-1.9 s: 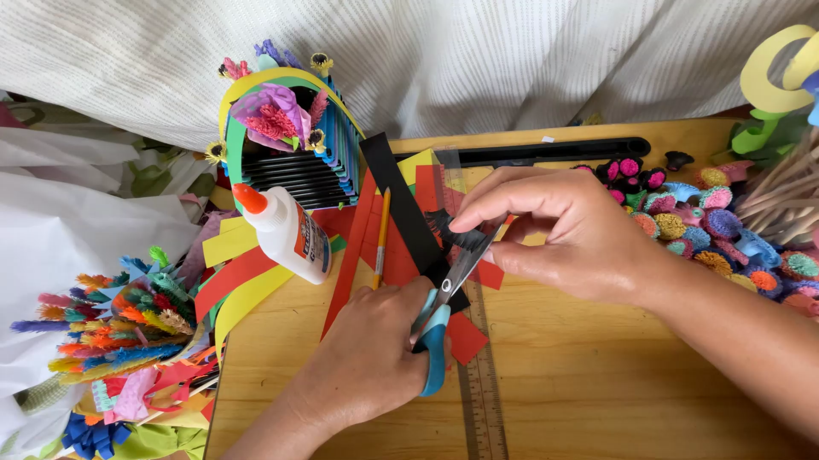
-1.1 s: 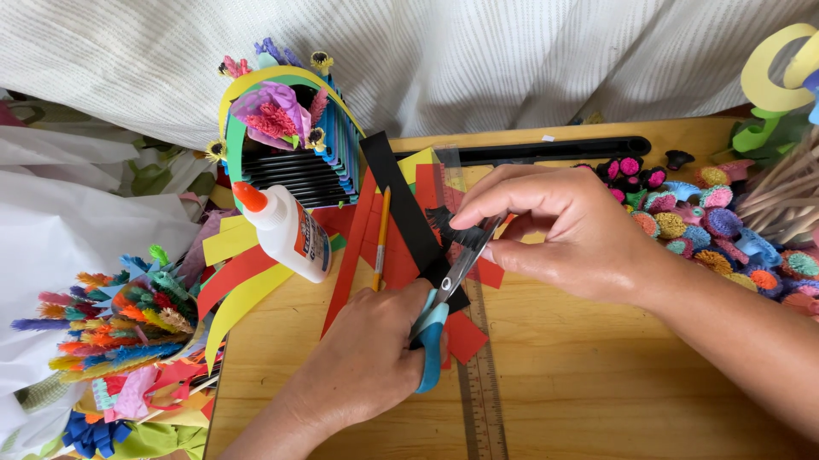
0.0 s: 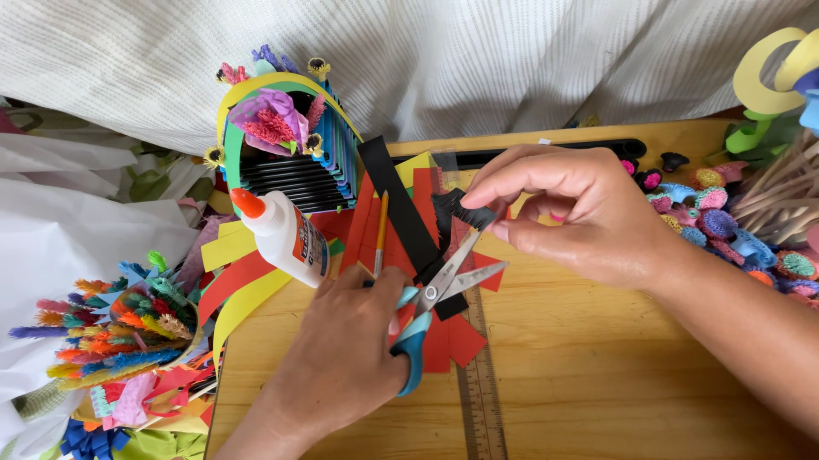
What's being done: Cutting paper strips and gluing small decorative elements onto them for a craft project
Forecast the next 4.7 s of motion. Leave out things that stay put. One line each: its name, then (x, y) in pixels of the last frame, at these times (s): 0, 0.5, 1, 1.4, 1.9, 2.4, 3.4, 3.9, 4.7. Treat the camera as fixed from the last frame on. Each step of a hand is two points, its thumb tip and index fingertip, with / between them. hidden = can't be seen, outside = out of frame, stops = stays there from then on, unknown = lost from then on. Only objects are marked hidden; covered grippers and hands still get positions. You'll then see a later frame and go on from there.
teal-handled scissors: (425, 302) (464, 355) (485, 362) (487, 362) (488, 364) (496, 366) (510, 360) stops
black fringed paper strip: (449, 215) (451, 210) (452, 220) (447, 223) (444, 224) (439, 226) (436, 221) (425, 220) (437, 272)
left hand: (379, 354)/(399, 310) (428, 397)/(443, 327) (447, 406)/(467, 339) (447, 410)/(465, 338) (451, 413)/(467, 337) (458, 400)/(481, 337) (481, 381)/(476, 371) (481, 376)/(477, 368) (470, 401)/(471, 373)
right hand: (494, 228)/(470, 207) (498, 214)/(471, 205) (493, 215)/(492, 208) (491, 216)/(465, 209) (481, 226)/(468, 216) (474, 230)/(474, 219) (477, 223)/(475, 208) (467, 226)/(460, 207) (577, 196)/(557, 194)

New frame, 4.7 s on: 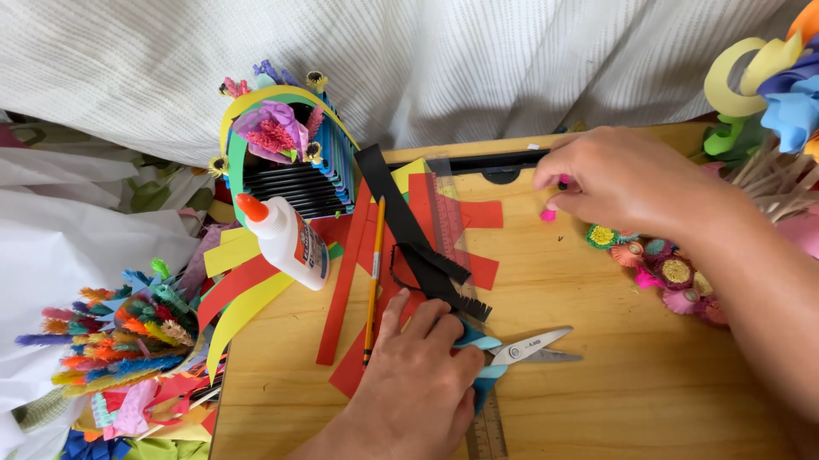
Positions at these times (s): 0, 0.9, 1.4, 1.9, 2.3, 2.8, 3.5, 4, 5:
small pink paper roll: (549, 213) (484, 199) (465, 209) (450, 232) (453, 230) (459, 226) (467, 221) (480, 187) (479, 185)
white glue bottle with orange cap: (289, 244) (289, 244) (289, 244) (289, 244) (289, 244) (287, 232) (336, 219) (322, 158) (337, 76)
right hand: (564, 196)/(545, 194) (488, 211)/(483, 188) (466, 223)/(469, 203) (451, 246)/(444, 217) (455, 244)/(445, 207) (457, 240)/(457, 206) (458, 227)/(454, 208) (473, 201)/(471, 173) (474, 203)/(474, 177)

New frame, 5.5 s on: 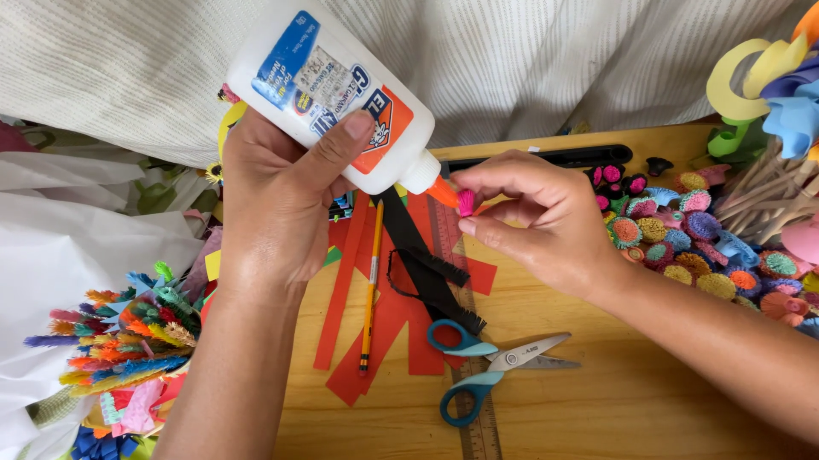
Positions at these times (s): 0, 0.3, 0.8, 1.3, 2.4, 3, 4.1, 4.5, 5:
small pink paper roll: (466, 202) (466, 204) (466, 203) (469, 203) (533, 136) (546, 121) (476, 186) (485, 173) (489, 168)
white glue bottle with orange cap: (338, 100) (344, 103) (351, 107) (350, 104) (407, 151) (424, 191) (252, 247) (270, 252) (270, 252)
left hand: (365, 119)/(353, 96) (374, 123)/(363, 102) (383, 127)/(369, 99) (386, 127)/(371, 100) (389, 141)/(412, 138) (416, 182)/(428, 170) (319, 268)/(303, 248) (374, 249)/(380, 248) (451, 305)/(469, 310)
right hand: (464, 227)/(459, 184) (462, 228)/(462, 173) (460, 228)/(460, 175) (462, 224)/(469, 195) (517, 166)/(556, 130) (528, 154)/(567, 115) (474, 212)/(486, 168) (481, 199)/(498, 153) (481, 192)/(503, 143)

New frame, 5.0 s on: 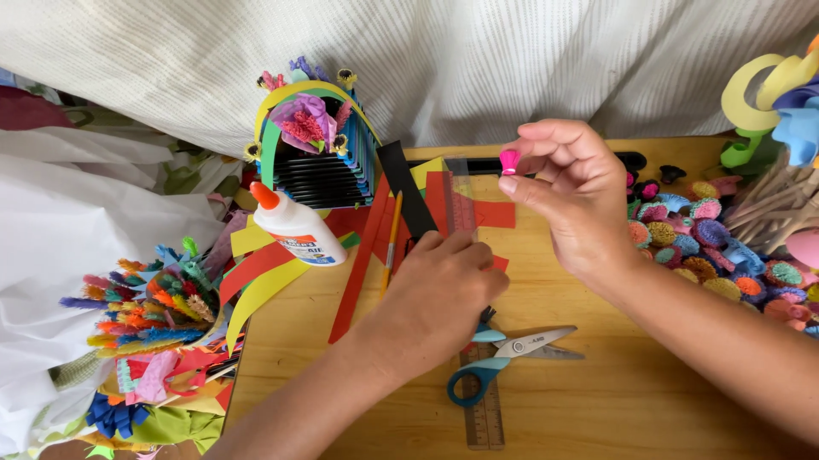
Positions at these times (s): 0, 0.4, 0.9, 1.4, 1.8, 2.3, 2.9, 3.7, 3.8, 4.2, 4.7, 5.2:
black fringed paper strip: (488, 313) (469, 269) (451, 234) (433, 230) (441, 238) (451, 235) (454, 235) (451, 234) (451, 234) (449, 234) stops
small pink paper roll: (509, 161) (498, 180) (491, 192) (474, 208) (469, 217) (466, 224) (462, 230) stops
left hand: (464, 291)/(481, 297) (438, 292)/(447, 300) (454, 251)/(424, 250) (444, 237)/(441, 205) (449, 234)/(445, 230) (452, 238)/(445, 228) (457, 238)/(448, 240) (462, 235)/(447, 239) (461, 235)/(446, 241) (461, 234)/(443, 241) (460, 238)/(446, 240) (450, 242)/(445, 241)
right hand: (501, 183)/(525, 138) (491, 199)/(508, 161) (485, 202)/(489, 180) (470, 225)/(472, 192) (468, 235)/(467, 200) (463, 245)/(464, 203) (460, 252)/(461, 195) (461, 250)/(461, 198) (460, 252)/(461, 198) (474, 243)/(464, 194) stops

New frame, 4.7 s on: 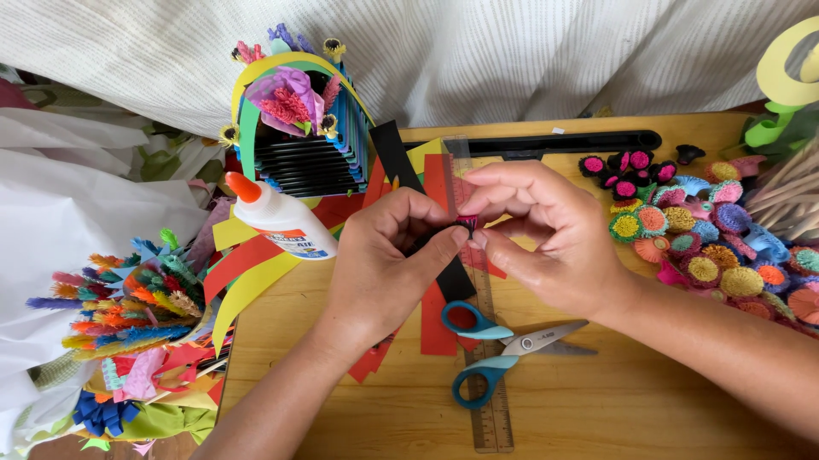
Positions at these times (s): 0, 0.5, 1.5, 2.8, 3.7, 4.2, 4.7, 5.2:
left hand: (465, 232)/(450, 235) (455, 236)/(449, 236) (458, 231)/(441, 215) (458, 237)/(452, 218) (471, 241)/(476, 214) (465, 238)/(457, 206) (467, 237)/(459, 231) (470, 236)/(462, 228)
right hand: (483, 236)/(471, 178) (479, 237)/(471, 178) (480, 235)/(476, 175) (480, 239)/(487, 147) (487, 237)/(479, 166) (486, 229)/(480, 182) (488, 228)/(493, 172) (484, 231)/(494, 175)

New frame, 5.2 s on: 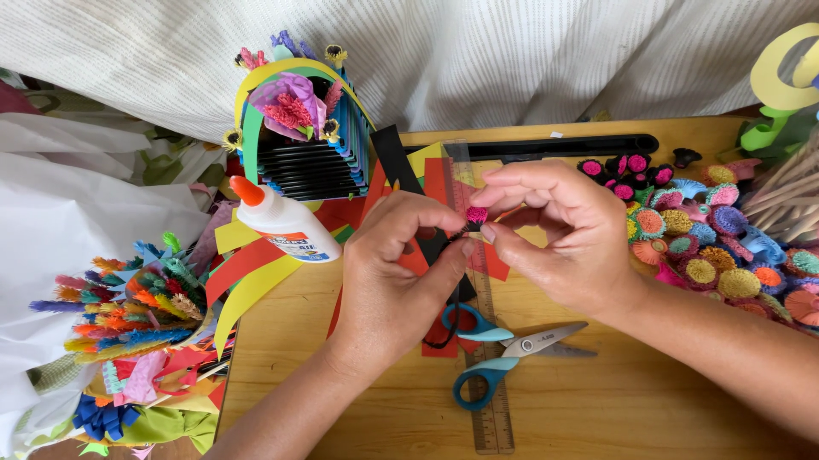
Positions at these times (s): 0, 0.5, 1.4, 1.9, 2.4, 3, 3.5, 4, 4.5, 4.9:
black fringed paper strip: (452, 240) (456, 306) (456, 309) (454, 314) (446, 335) (445, 334) (446, 334) (445, 333) (446, 334) (450, 294)
left hand: (468, 237)/(460, 230) (463, 236)/(465, 233) (460, 239)/(470, 227) (463, 234)/(456, 220) (455, 226)/(462, 217) (468, 233)/(456, 239) (458, 232)/(471, 223) (468, 232)/(458, 237) (464, 233)/(468, 229) (467, 239)/(444, 202)

